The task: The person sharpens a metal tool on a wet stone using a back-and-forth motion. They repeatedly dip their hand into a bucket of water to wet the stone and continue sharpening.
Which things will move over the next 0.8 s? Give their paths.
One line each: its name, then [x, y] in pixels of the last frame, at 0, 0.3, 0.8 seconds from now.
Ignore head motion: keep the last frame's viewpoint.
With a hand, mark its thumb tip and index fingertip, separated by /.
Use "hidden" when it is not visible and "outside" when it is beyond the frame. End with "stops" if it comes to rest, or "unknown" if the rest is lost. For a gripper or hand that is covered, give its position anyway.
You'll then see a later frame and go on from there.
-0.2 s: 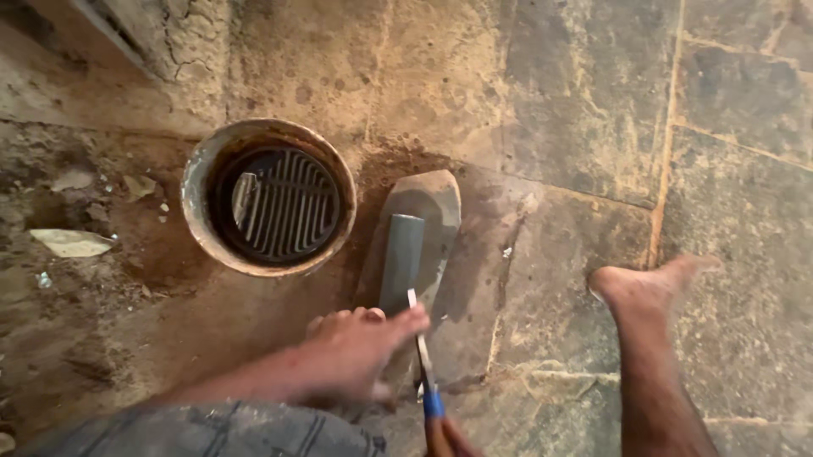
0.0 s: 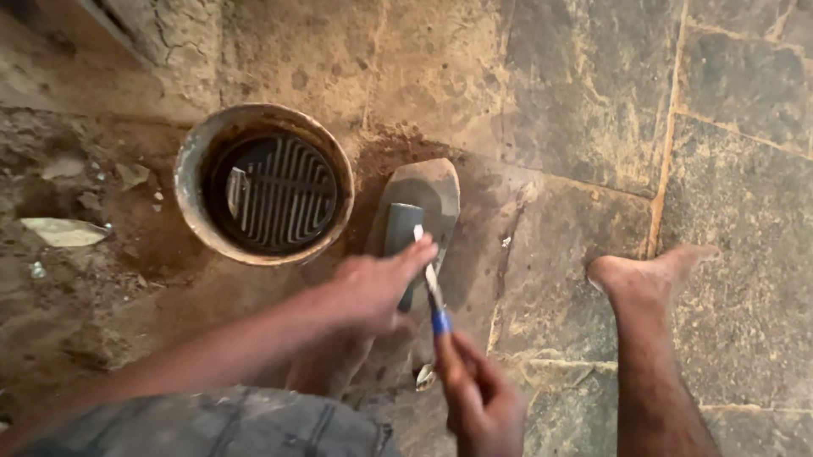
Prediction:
metal blade tool with blue-banded wooden handle: [437, 305] [429, 385] [436, 294]
left hand: [405, 330]/[433, 244] [379, 404]/[423, 315] [399, 296]/[427, 230]
right hand: [500, 327]/[497, 306] [452, 417]/[461, 383] [440, 361]/[472, 307]

